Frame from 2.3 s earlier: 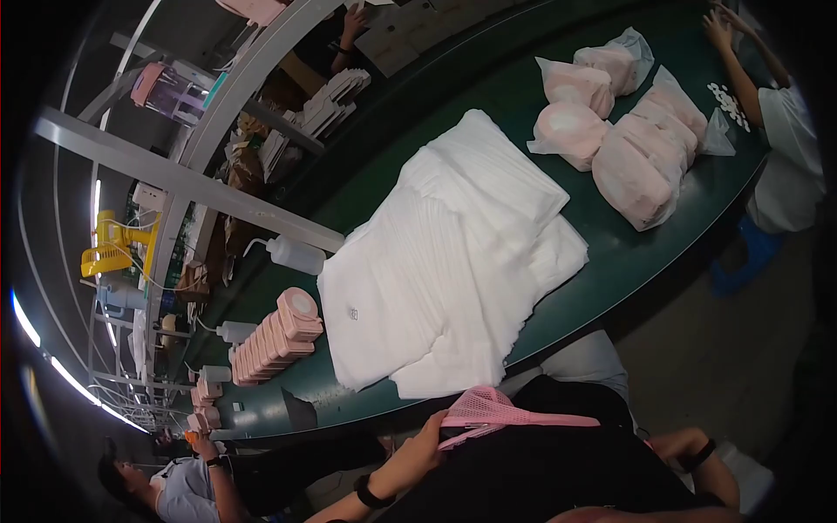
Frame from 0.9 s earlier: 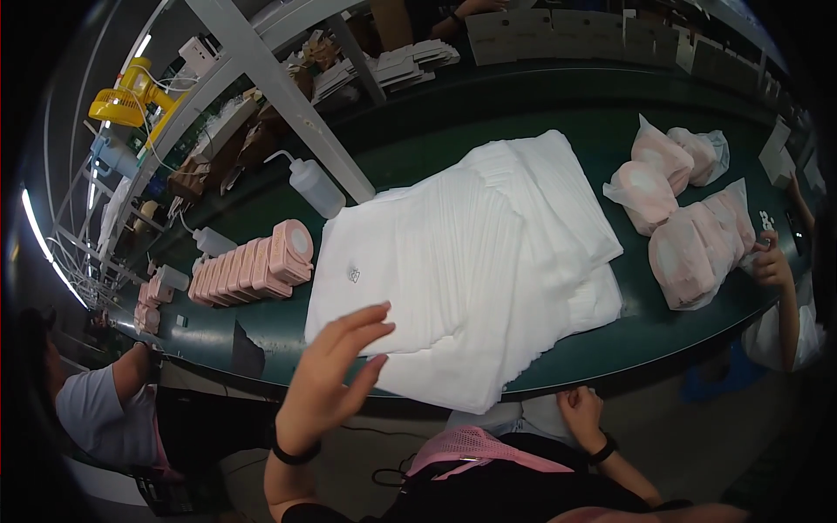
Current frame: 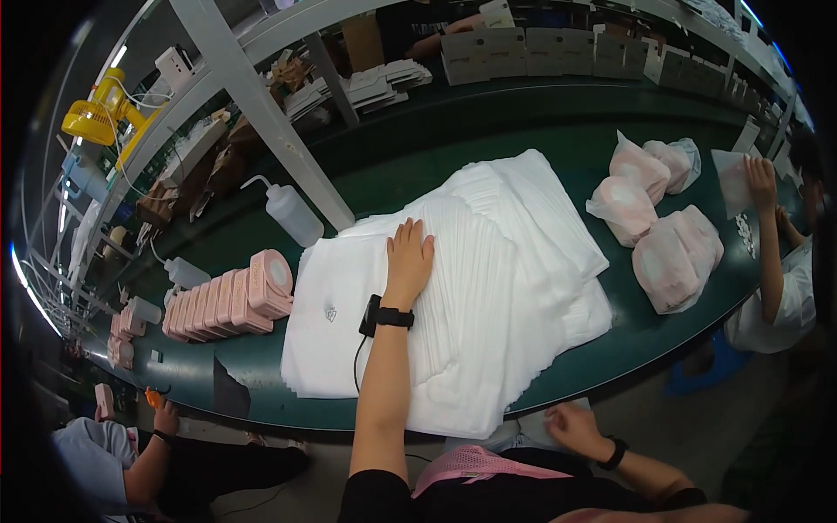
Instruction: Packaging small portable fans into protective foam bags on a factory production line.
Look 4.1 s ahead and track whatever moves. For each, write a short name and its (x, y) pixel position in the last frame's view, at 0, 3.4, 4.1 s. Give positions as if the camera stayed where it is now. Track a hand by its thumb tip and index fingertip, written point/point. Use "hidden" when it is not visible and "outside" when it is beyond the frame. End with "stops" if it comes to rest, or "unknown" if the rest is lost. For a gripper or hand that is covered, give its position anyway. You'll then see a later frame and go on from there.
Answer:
left hand: (428, 239)/(419, 222) (408, 238)/(401, 224) (420, 242)/(414, 226)

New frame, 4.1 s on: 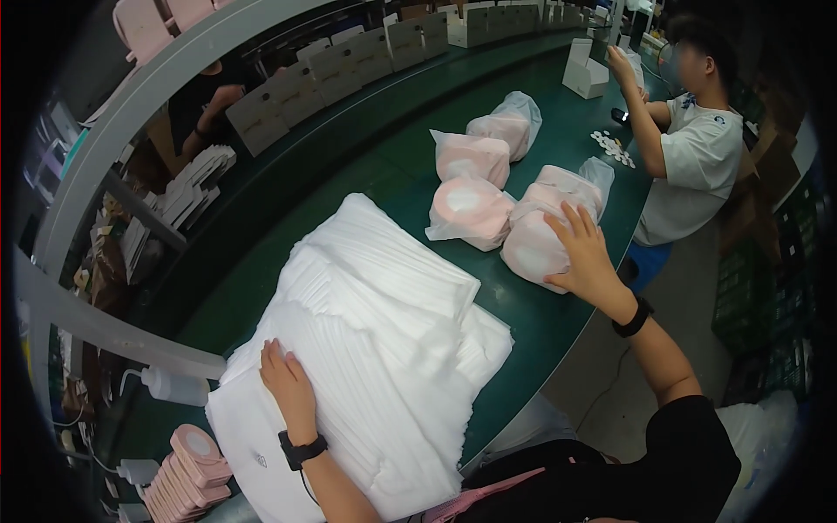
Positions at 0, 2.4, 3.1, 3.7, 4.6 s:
bunch of bagged pink fans: (553, 226) (532, 146) (537, 157) stops
right hand: (555, 279)/(551, 218) (542, 156)/(546, 131) (545, 240)/(545, 215) (541, 269)/(538, 246) (539, 272)/(537, 248)

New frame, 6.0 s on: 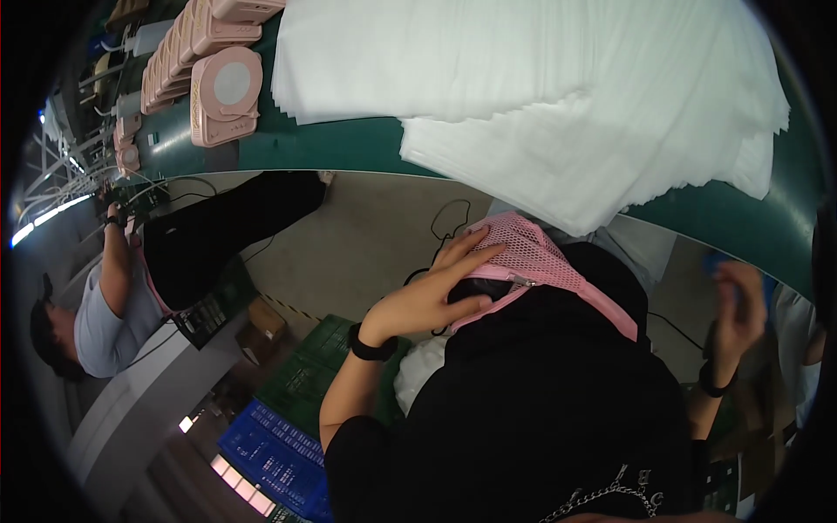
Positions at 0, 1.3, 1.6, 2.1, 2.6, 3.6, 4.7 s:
left hand: (488, 305)/(505, 247) (485, 303)/(467, 311) (453, 320)/(428, 338) (431, 308)/(430, 325) (434, 305)/(445, 300) (437, 297)/(434, 304) (449, 328)/(451, 320)
right hand: (729, 282)/(732, 264) (559, 297)/(549, 260) (552, 308)/(538, 278) (570, 296)/(558, 274) (576, 287)/(566, 264) (501, 313)/(481, 289) (504, 311)/(486, 291)

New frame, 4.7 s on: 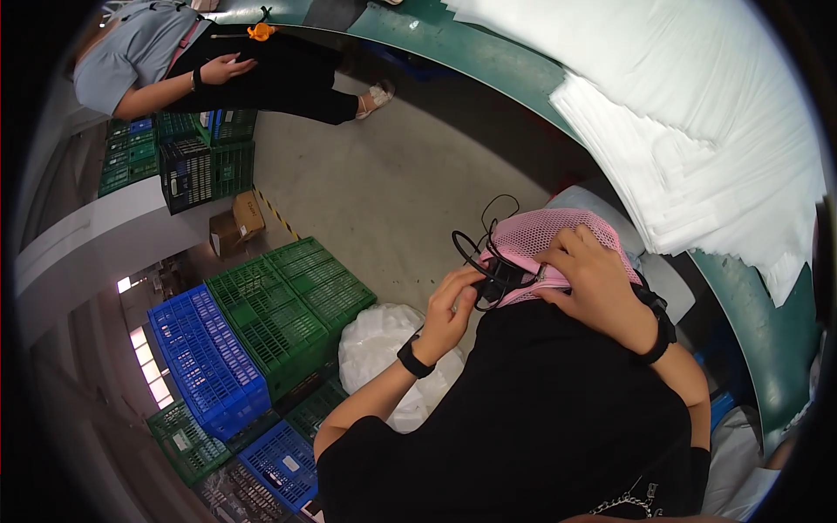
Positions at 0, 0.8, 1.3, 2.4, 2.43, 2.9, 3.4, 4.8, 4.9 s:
left hand: (476, 286)/(479, 280) (494, 300)/(488, 280) (493, 285)/(492, 270) (472, 271)/(472, 261) (474, 272)/(474, 261) (491, 251)/(483, 241) (492, 256)/(486, 243) (454, 266)/(441, 265) (454, 263)/(443, 263)
right hand: (548, 291)/(546, 263) (522, 256)/(518, 245) (499, 229)/(504, 224) (501, 263)/(514, 255) (502, 261)/(515, 254) (506, 251)/(519, 243) (508, 248)/(518, 240) (516, 265)/(504, 257) (522, 262)/(514, 251)

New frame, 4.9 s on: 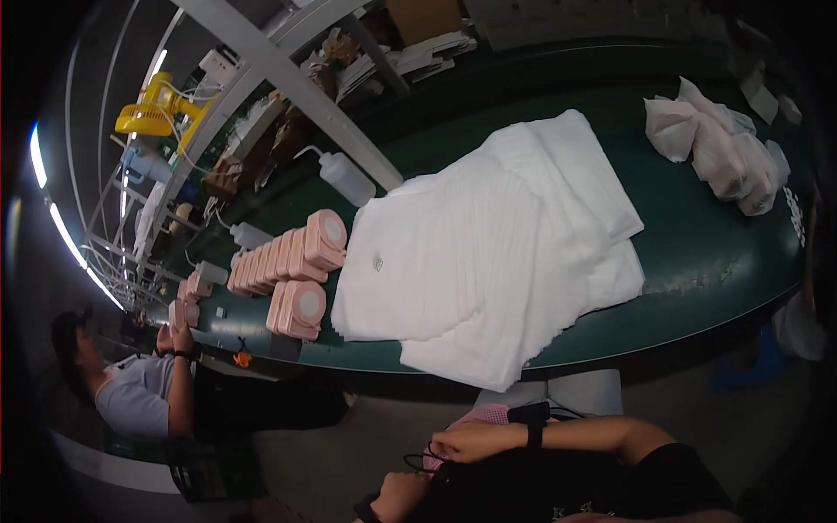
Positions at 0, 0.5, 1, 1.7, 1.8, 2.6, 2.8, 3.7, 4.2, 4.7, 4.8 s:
pink portable fan: (303, 310) (303, 310) (303, 310) (303, 310) (303, 310) (303, 310) (303, 310) (303, 310) (298, 311) (448, 355) (487, 347)
left hand: (421, 479)/(416, 484) (440, 478)/(439, 481) (444, 474)/(445, 477) (436, 483)/(425, 489) (432, 474)/(423, 479) (442, 409)/(455, 386) (570, 450)/(583, 419) (365, 353)/(361, 344) (297, 292)/(282, 278) (400, 367)/(369, 319) (434, 355)/(418, 308)
right hand: (449, 452)/(442, 449) (478, 455)/(480, 437) (469, 450)/(473, 438) (509, 456)/(516, 429) (546, 441)/(531, 424) (662, 291)/(647, 279) (669, 288)/(655, 274) (660, 342)/(650, 351) (663, 355)/(651, 349) (505, 408)/(507, 318) (509, 411)/(520, 320)

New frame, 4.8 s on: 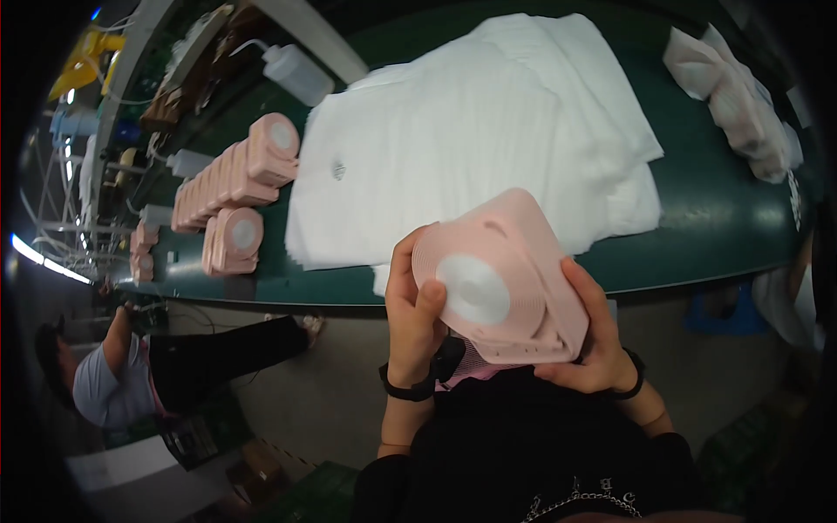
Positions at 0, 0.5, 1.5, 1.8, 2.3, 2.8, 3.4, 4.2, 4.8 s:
pink portable fan: (501, 280) (538, 278) (675, 251) (696, 268) (675, 272) (669, 277) (622, 279) (634, 273) (629, 266)
white foam bag: (366, 174) (366, 174) (406, 176) (462, 163) (465, 173) (462, 179) (509, 214) (502, 241) (509, 250)
left hand: (445, 298)/(414, 229) (531, 345)/(485, 241) (448, 263)/(443, 208) (501, 249)/(503, 196) (524, 246)/(524, 241) (541, 226)/(524, 209) (558, 267)/(554, 262) (550, 284)/(553, 274) (546, 286)/(548, 279)
right hand: (539, 368)/(559, 253) (564, 355)/(596, 255) (672, 269)/(652, 238) (684, 279)/(669, 246) (673, 274)/(628, 253) (683, 272)/(628, 245) (649, 274)/(591, 253) (636, 282)/(598, 245) (651, 271)/(600, 254)

